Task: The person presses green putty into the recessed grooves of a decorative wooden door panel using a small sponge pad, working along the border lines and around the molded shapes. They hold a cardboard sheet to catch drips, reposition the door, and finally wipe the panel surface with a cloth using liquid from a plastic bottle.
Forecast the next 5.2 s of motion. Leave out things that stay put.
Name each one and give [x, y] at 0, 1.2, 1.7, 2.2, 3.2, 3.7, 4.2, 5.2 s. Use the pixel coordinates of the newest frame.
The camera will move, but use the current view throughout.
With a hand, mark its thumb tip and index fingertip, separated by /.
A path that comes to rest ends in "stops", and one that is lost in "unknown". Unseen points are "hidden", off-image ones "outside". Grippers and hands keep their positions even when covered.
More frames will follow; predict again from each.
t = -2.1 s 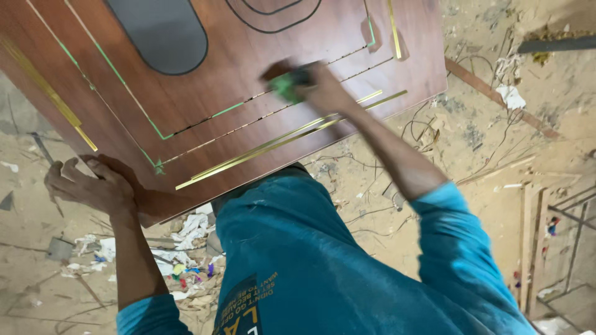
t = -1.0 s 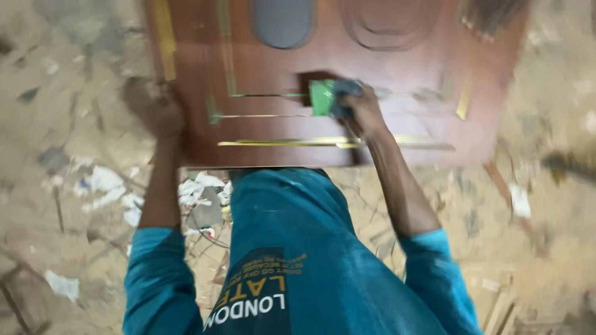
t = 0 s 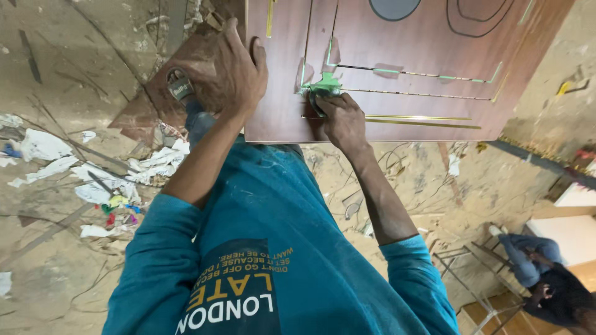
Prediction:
small metal putty scraper: [323, 92] [333, 103] [336, 127] [361, 199] [383, 19] outside outside outside
left hand: [257, 43]/[231, 17] [252, 60]/[241, 43] [71, 68]/[70, 61] outside outside outside outside outside
right hand: [328, 115]/[317, 100] [338, 107]/[336, 99] [340, 130]/[339, 123] [380, 195]/[375, 185] [384, 30]/[383, 21] outside outside outside

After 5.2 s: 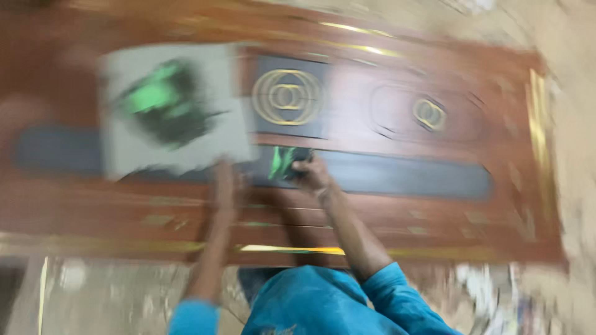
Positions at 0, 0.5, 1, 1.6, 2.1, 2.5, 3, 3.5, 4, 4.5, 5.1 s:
small metal putty scraper: [290, 163] [492, 216] [549, 218] [555, 178] [502, 164] [489, 165] [501, 115] [498, 92] [504, 91] [494, 92] [540, 201]
left hand: [242, 171]/[227, 153] [322, 263]/[307, 259] outside [472, 274]/[458, 274] [503, 273]/[490, 279] [498, 286]/[490, 304] [499, 295]/[495, 313] [499, 296]/[496, 312] [503, 297]/[496, 312] [506, 299]/[496, 311] [491, 295]/[488, 312]
right hand: [291, 162]/[289, 152] [498, 226]/[495, 212] [554, 226]/[548, 221] [554, 178]/[548, 173] [514, 162]/[503, 162] [493, 165]/[483, 168] [509, 113]/[504, 111] [499, 100]/[491, 104] [507, 94]/[499, 92] [508, 92]/[498, 92] [548, 188]/[535, 193]

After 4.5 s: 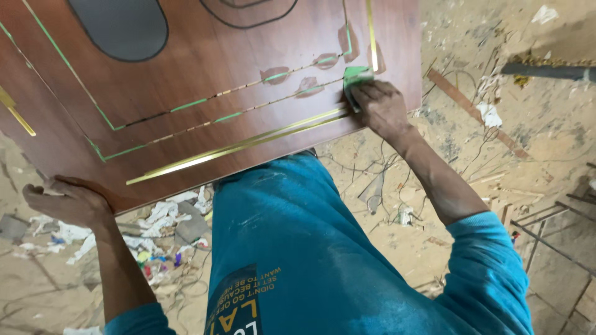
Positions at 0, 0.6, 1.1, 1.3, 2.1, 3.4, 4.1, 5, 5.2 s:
small metal putty scraper: [357, 84] [183, 163] [43, 116] [13, 98] outside outside outside outside [296, 317]
torn gray cardboard sheet with green putty: outside outside outside outside outside hidden outside [246, 257] [278, 241]
left hand: [48, 186]/[31, 184] [53, 173]/[32, 179] [86, 196]/[95, 186] outside/[8, 210] outside unknown
right hand: [363, 103]/[358, 88] [209, 165]/[198, 155] [59, 110]/[47, 91] [25, 105]/[15, 85] outside unknown

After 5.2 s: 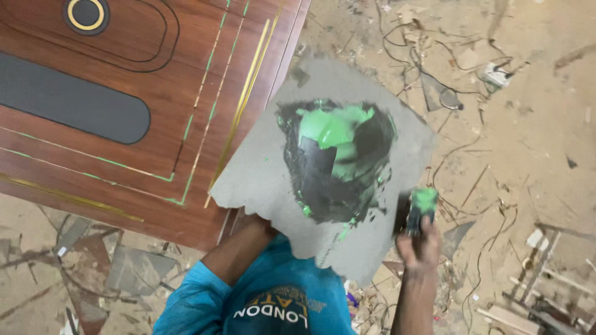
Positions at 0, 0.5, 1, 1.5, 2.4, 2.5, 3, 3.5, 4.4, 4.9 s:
small metal putty scraper: [421, 210] [487, 5] outside outside outside outside outside outside outside outside
torn gray cardboard sheet with green putty: [328, 166] outside outside outside outside outside outside outside outside outside
left hand: [304, 182]/[318, 171] [338, 33]/[341, 23] outside outside outside outside [39, 32]/[30, 38] [33, 44]/[27, 52] [22, 66]/[22, 70] [17, 64]/[16, 71]
right hand: [429, 225]/[424, 205] [480, 10]/[488, 8] outside outside outside outside outside outside outside outside

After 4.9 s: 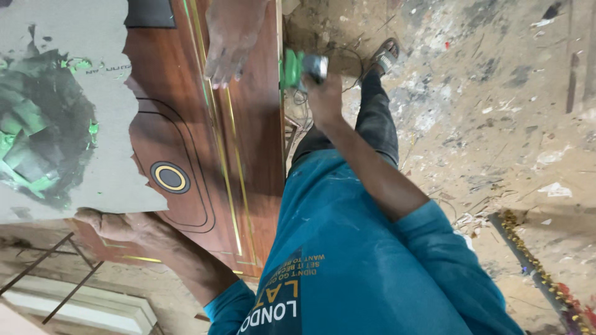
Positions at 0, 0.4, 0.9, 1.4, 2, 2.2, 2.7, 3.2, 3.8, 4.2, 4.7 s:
small metal putty scraper: [304, 70] [311, 104] [310, 123] [312, 81] [303, 72] [317, 109] [289, 152] [297, 141] [314, 123] [298, 170] [329, 149]
torn gray cardboard sheet with green putty: [54, 114] [69, 118] [71, 128] [66, 141] [65, 130] [73, 132] [71, 130] [72, 139] [74, 155] [86, 164] [66, 222]
left hand: [75, 214]/[76, 187] [79, 212]/[85, 189] [81, 221]/[83, 200] [77, 235]/[77, 212] [82, 225]/[79, 198] [83, 222]/[83, 202] [76, 227]/[75, 202] [80, 236]/[77, 208] [86, 245]/[87, 208] [97, 250]/[87, 233] [95, 312]/[97, 289]
right hand: [303, 86]/[306, 86] [299, 111]/[300, 107] [303, 125]/[309, 123] [306, 97]/[304, 102] [305, 91]/[307, 94] [306, 111]/[312, 112] [285, 156]/[288, 152] [301, 138]/[307, 140] [301, 133]/[303, 134] [309, 173]/[306, 162] [345, 151]/[343, 136]

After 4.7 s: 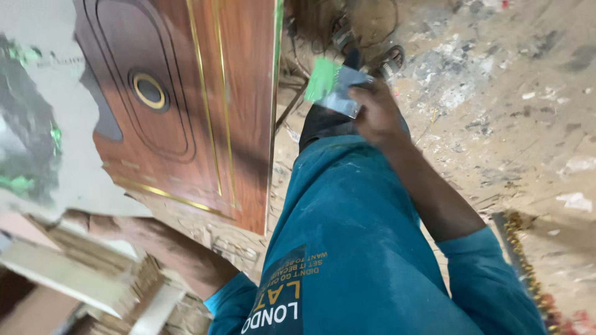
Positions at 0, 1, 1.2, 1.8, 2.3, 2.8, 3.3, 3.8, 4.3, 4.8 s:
small metal putty scraper: [336, 87] [305, 42] [289, 50] [327, 56] [317, 18] outside outside outside outside [329, 74]
torn gray cardboard sheet with green putty: [39, 116] [182, 97] [184, 120] [220, 95] [217, 95] [214, 106] [216, 96] [213, 96] [217, 75] [170, 131]
left hand: [65, 215]/[69, 193] [186, 152]/[186, 133] [189, 163]/[190, 143] [192, 162]/[194, 136] [199, 158]/[200, 133] [206, 171]/[210, 142] [216, 167]/[230, 144] [204, 164]/[209, 146] [203, 152]/[202, 131] [193, 190]/[169, 185]
right hand: [354, 92]/[356, 75] [309, 71]/[298, 52] [295, 73]/[297, 57] [326, 85]/[319, 63] [318, 52]/[308, 32] [331, 26]/[315, 6] outside outside outside [336, 82]/[335, 72]

